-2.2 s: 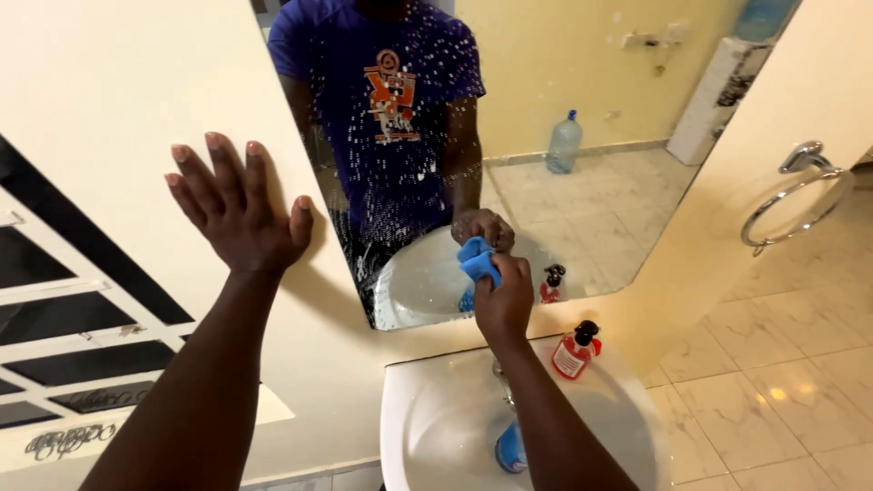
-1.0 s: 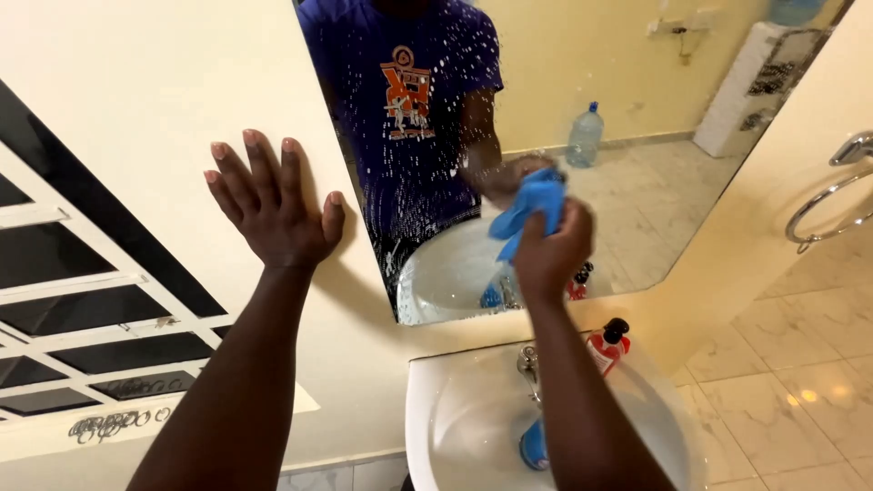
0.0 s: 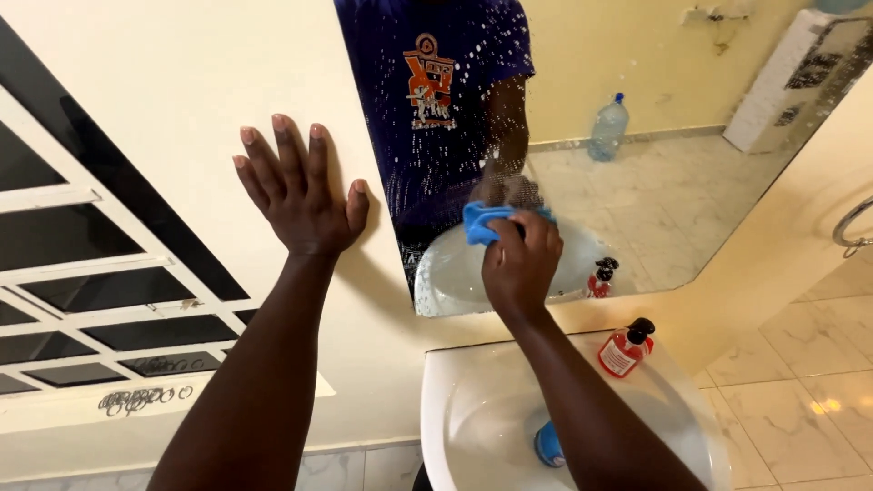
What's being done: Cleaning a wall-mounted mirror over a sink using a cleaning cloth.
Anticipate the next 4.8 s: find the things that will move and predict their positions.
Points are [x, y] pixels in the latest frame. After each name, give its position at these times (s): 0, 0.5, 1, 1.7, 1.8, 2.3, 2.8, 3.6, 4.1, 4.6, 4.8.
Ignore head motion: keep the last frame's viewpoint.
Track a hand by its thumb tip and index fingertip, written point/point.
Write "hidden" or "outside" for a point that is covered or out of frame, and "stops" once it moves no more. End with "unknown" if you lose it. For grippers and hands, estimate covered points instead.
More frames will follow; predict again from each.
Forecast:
blue cleaning cloth: [488, 226] [482, 253] [616, 216] [602, 259] [595, 270] [525, 308] [519, 280] [473, 304] [407, 279] [453, 304] [448, 279]
right hand: [492, 238]/[490, 226] [492, 264]/[483, 255] [618, 224]/[629, 210] [609, 262]/[617, 252] [601, 273]/[611, 263] [538, 299]/[550, 295] [518, 279]/[533, 275] [477, 309]/[483, 308] [411, 285]/[422, 284] [455, 318]/[452, 321] [460, 294]/[456, 281]

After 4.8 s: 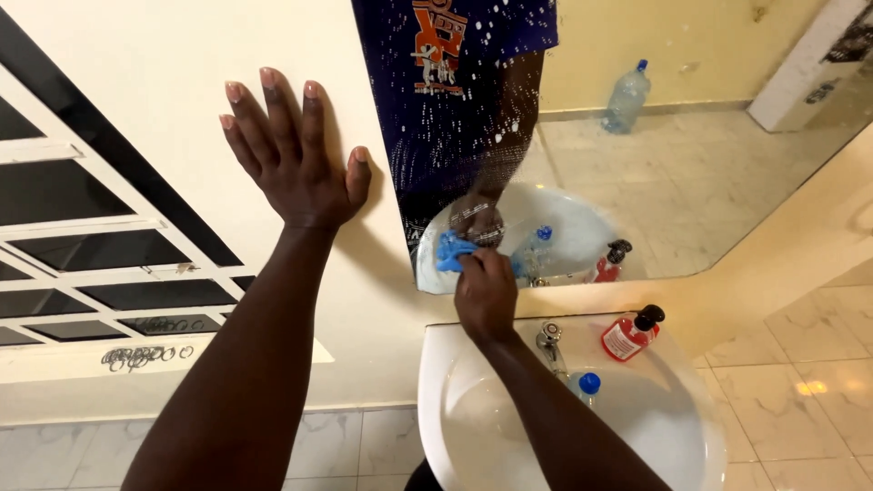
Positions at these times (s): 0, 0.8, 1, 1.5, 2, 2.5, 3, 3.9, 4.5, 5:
blue cleaning cloth: [454, 255] [514, 263] [569, 249] [552, 248] [458, 224] [569, 199] [395, 205] [397, 170] [646, 151] [407, 104]
right hand: [466, 272]/[463, 258] [521, 270]/[527, 256] [574, 246]/[584, 242] [557, 237]/[570, 241] [461, 218]/[474, 219] [579, 190]/[590, 195] [398, 201]/[413, 200] [394, 167]/[407, 168] [665, 130]/[680, 143] [406, 110]/[427, 110]

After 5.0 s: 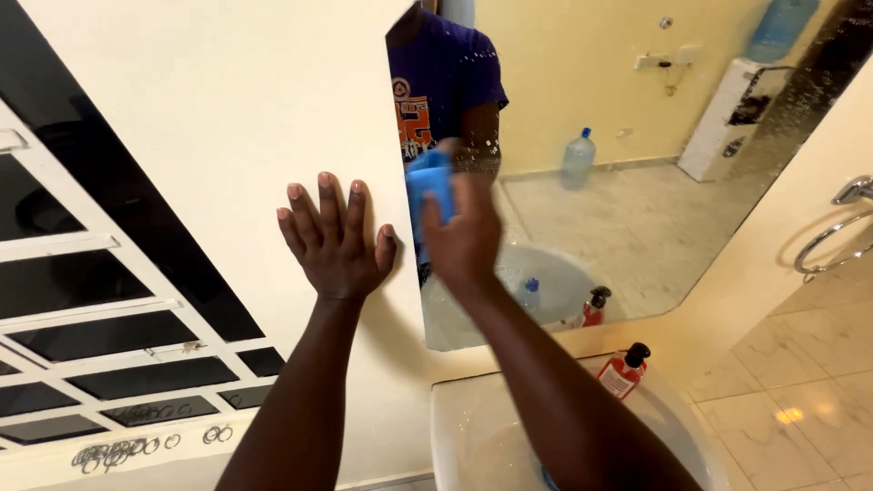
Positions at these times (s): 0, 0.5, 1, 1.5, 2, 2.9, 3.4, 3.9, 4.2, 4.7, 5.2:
blue cleaning cloth: [430, 190] [537, 167] [585, 227] [600, 233] [667, 250] [630, 292] [583, 325] [549, 344] [572, 336] [625, 323] [664, 311]
left hand: [382, 224]/[355, 180] [380, 224]/[351, 182] [383, 220]/[353, 175] [403, 240]/[365, 200] [548, 307]/[523, 266] [572, 362]/[553, 345] [571, 367]/[553, 352] [560, 370]/[540, 356] [582, 358]/[559, 343] [601, 365]/[575, 349] [622, 367]/[596, 352]
right hand: [429, 194]/[445, 193] [548, 149]/[565, 161] [587, 228]/[618, 217] [611, 246]/[625, 226] [665, 265]/[687, 250] [635, 298]/[647, 295] [581, 330]/[592, 327] [564, 338]/[565, 333] [587, 326]/[586, 323] [639, 316]/[639, 320] [678, 304]/[683, 308]

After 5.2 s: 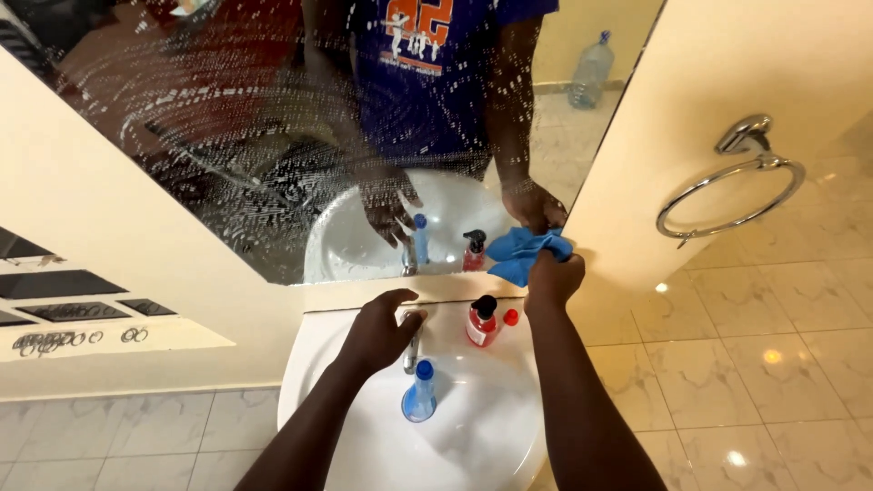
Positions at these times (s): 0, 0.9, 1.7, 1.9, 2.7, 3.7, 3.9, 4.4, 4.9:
blue cleaning cloth: [529, 255] [521, 188] [431, 284] [419, 321] [550, 306] [439, 185] [448, 155] [458, 143] [607, 158]
left hand: [422, 315]/[411, 296] [392, 309]/[380, 289] [365, 323]/[366, 297] [368, 323]/[387, 304] [516, 307]/[523, 308] [450, 200]/[431, 200] [469, 177]/[454, 178] [473, 159]/[459, 156] [607, 181]/[602, 170]
right hand: [544, 250]/[551, 253] [538, 206]/[534, 187] [449, 278]/[451, 262] [442, 313]/[438, 292] [573, 285]/[525, 270] [637, 218]/[658, 210] [633, 225]/[654, 213] [640, 228]/[660, 210] [643, 229]/[669, 201]

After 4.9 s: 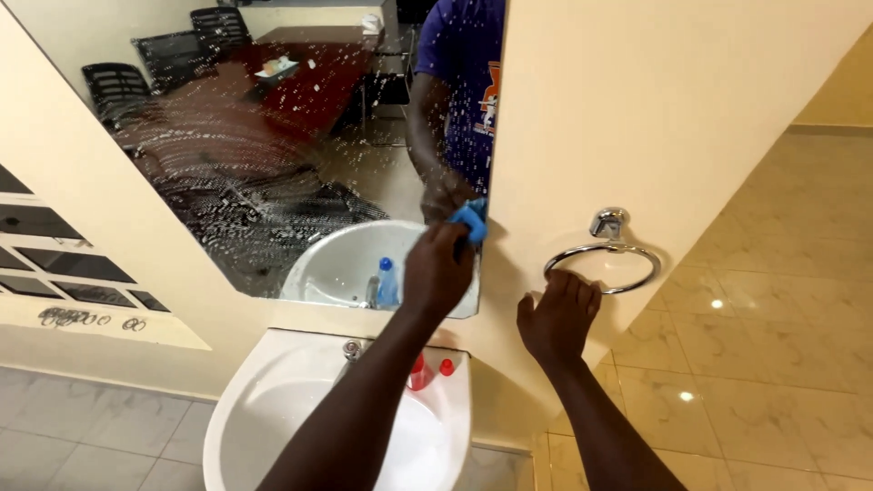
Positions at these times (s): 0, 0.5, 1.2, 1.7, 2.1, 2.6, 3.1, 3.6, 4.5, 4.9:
blue cleaning cloth: [468, 224] [452, 221] [459, 192] [474, 139] [475, 155] [500, 124] [426, 139] [374, 156] [338, 204] [378, 231]
left hand: [467, 242]/[463, 232] [461, 239]/[452, 232] [459, 218]/[453, 207] [473, 160]/[468, 145] [474, 177]/[469, 165] [494, 153]/[494, 130] [428, 156]/[423, 154] [377, 171]/[367, 164] [337, 217]/[331, 212] [382, 245]/[375, 238]

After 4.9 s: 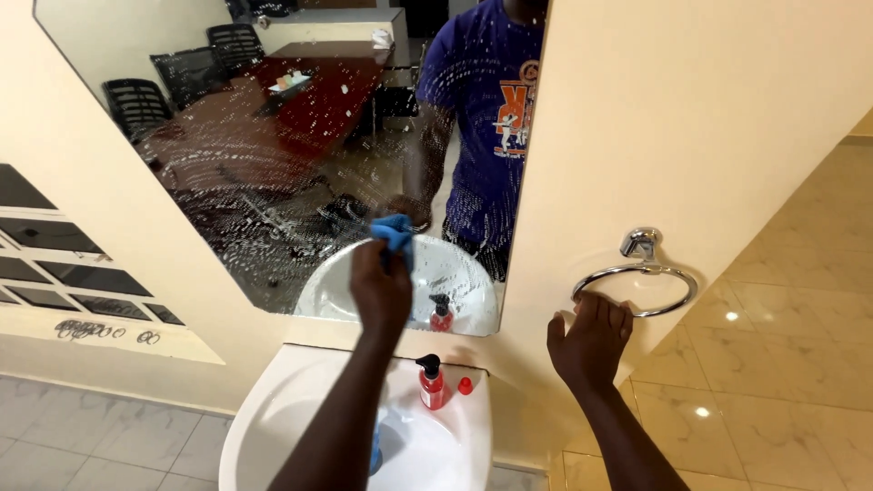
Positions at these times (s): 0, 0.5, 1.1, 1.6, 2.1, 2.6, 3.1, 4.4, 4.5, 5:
blue cleaning cloth: [393, 237] [455, 231] [500, 250] [423, 161] [421, 233] [388, 237] [364, 269] [500, 231] [504, 229] [483, 280]
left hand: [396, 252]/[389, 245] [458, 244]/[452, 242] [497, 267]/[496, 256] [430, 179]/[421, 173] [417, 241]/[410, 238] [396, 255]/[386, 248] [367, 280]/[357, 274] [507, 250]/[495, 242] [510, 244]/[496, 236] [488, 299]/[479, 292]
right hand: [560, 317]/[578, 298] [560, 319]/[577, 298] [560, 318]/[575, 296] [561, 320]/[577, 299] [560, 319]/[578, 301] [566, 345]/[591, 318] [543, 379]/[562, 357] [546, 403]/[556, 385] [543, 403]/[553, 385] [533, 401]/[540, 390]

